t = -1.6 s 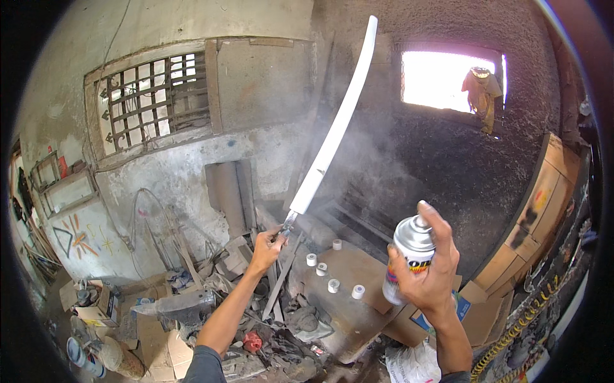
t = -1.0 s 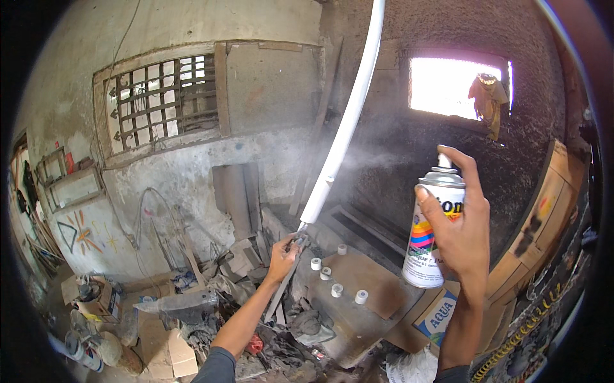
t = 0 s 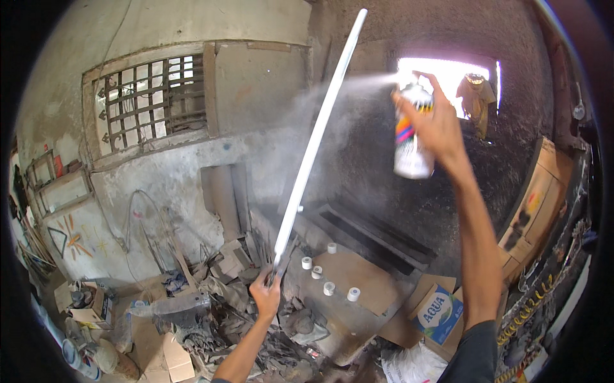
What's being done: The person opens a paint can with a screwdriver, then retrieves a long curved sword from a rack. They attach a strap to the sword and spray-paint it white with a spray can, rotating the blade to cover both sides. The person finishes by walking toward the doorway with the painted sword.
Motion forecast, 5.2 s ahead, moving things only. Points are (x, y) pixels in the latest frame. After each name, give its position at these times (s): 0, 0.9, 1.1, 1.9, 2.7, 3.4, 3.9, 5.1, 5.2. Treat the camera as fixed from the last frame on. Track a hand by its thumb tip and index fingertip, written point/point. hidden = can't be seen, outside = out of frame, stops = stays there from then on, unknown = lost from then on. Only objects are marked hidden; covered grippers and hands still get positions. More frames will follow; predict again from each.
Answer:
long curved white sword: (316, 141) (308, 155) (308, 158) (297, 172) (282, 172) (270, 172) (284, 156) (279, 144) (279, 147)
spray paint can: (414, 127) (353, 265) (360, 254) (413, 279) (357, 263) (391, 222) (346, 321) (384, 306) (370, 313)
left hand: (278, 275)/(274, 269) (275, 290)/(270, 284) (281, 288)/(277, 285) (259, 267)/(254, 263) (250, 274)/(243, 276) (254, 264)/(258, 261) (261, 248)/(274, 248) (258, 257)/(270, 261) (258, 260)/(270, 263)
right hand: (398, 104)/(413, 82) (333, 274)/(345, 231) (345, 244)/(357, 202) (449, 245)/(454, 233) (344, 252)/(354, 209) (391, 201)/(409, 163) (334, 338)/(342, 300) (373, 304)/(389, 265) (360, 310)/(371, 270)

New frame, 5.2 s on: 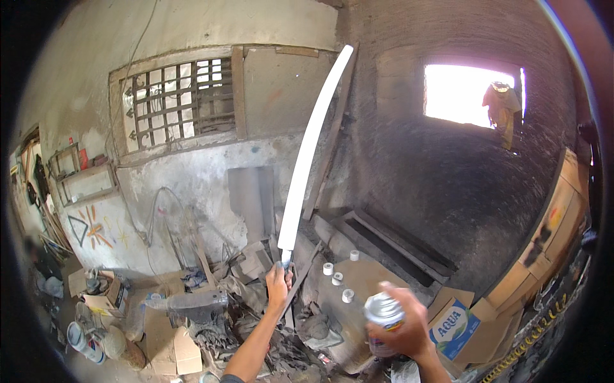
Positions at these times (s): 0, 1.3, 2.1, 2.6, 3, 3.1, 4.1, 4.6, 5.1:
long curved white sword: (306, 153) (337, 179) (322, 186) (317, 188) (332, 193) (334, 192) (346, 184) (339, 193) (326, 191)
spray paint can: (384, 323) (355, 312) (373, 316) (424, 137) (432, 88) (435, 129) (399, 319) (404, 258) (376, 292)
left hand: (279, 264)/(291, 267) (279, 314)/(286, 316) (285, 292)/(285, 293) (265, 329)/(264, 325) (263, 341)/(263, 339) (264, 340)/(264, 339) (289, 309)/(289, 304) (303, 301)/(305, 302) (296, 298)/(295, 298)
right hand: (375, 319)/(389, 280) (348, 315)/(348, 280) (363, 315)/(365, 279) (409, 109)/(418, 89) (418, 56)/(433, 35) (421, 97)/(438, 65) (393, 315)/(417, 286) (398, 252)/(418, 225) (367, 291)/(383, 260)

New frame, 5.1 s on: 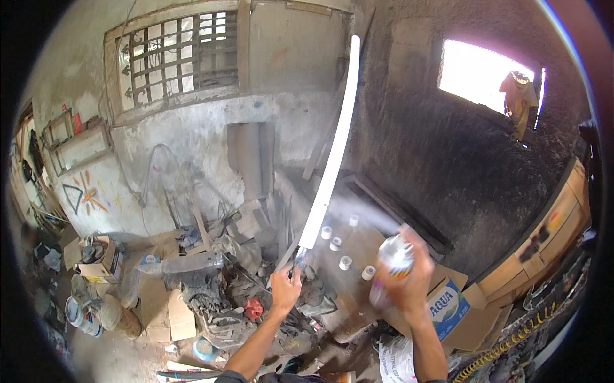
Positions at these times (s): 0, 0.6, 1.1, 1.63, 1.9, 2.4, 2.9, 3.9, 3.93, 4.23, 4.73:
long curved white sword: (337, 151) (314, 174) (302, 191) (287, 185) (294, 159) (314, 141) (288, 117) (249, 146) (252, 146) (297, 170) (351, 224)
spray paint can: (390, 270) (317, 298) (437, 182) (412, 201) (349, 245) (336, 269) (369, 295) (293, 263) (301, 264) (368, 308) (370, 373)
left hand: (297, 267)/(296, 266) (239, 266)/(236, 260) (197, 296)/(196, 287) (194, 270)/(182, 261) (228, 236)/(211, 230) (300, 221)/(297, 230) (302, 210)/(313, 216) (262, 226)/(268, 228) (264, 225)/(271, 227) (315, 246)/(309, 253) (307, 311)/(300, 315)
right hand: (381, 268)/(402, 236) (314, 305)/(310, 276) (435, 161)/(448, 143) (406, 183)/(418, 156) (340, 238)/(349, 207) (323, 275)/(344, 242) (361, 300)/(398, 275) (294, 276)/(317, 247) (300, 274)/(325, 246) (353, 310)/(392, 296) (359, 373)/(382, 365)

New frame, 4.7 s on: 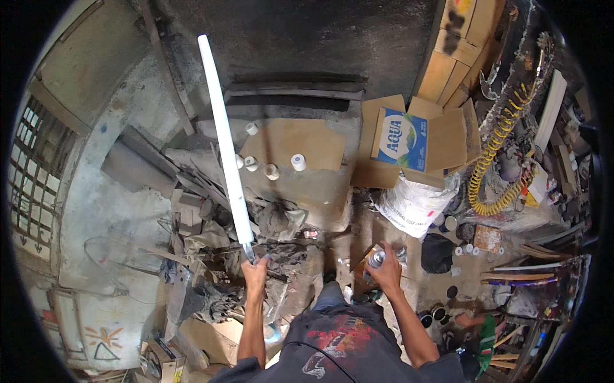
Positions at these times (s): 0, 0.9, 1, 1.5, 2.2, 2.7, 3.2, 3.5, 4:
long curved white sword: (226, 148) (256, 120) (252, 119) (351, 67) (515, 342) outside hidden hidden hidden
spray paint can: (375, 263) (299, 178) (298, 176) (298, 176) hidden hidden hidden hidden hidden
left hand: (266, 256)/(263, 266) (255, 248)/(254, 251) (246, 244)/(245, 245) (306, 219)/(299, 218) (436, 329)/(431, 323) outside outside unknown
right hand: (367, 268)/(381, 245) (296, 182)/(305, 167) (296, 187)/(304, 173) (366, 371)/(365, 371) (316, 339)/(316, 340) (286, 347)/(281, 345) outside unknown

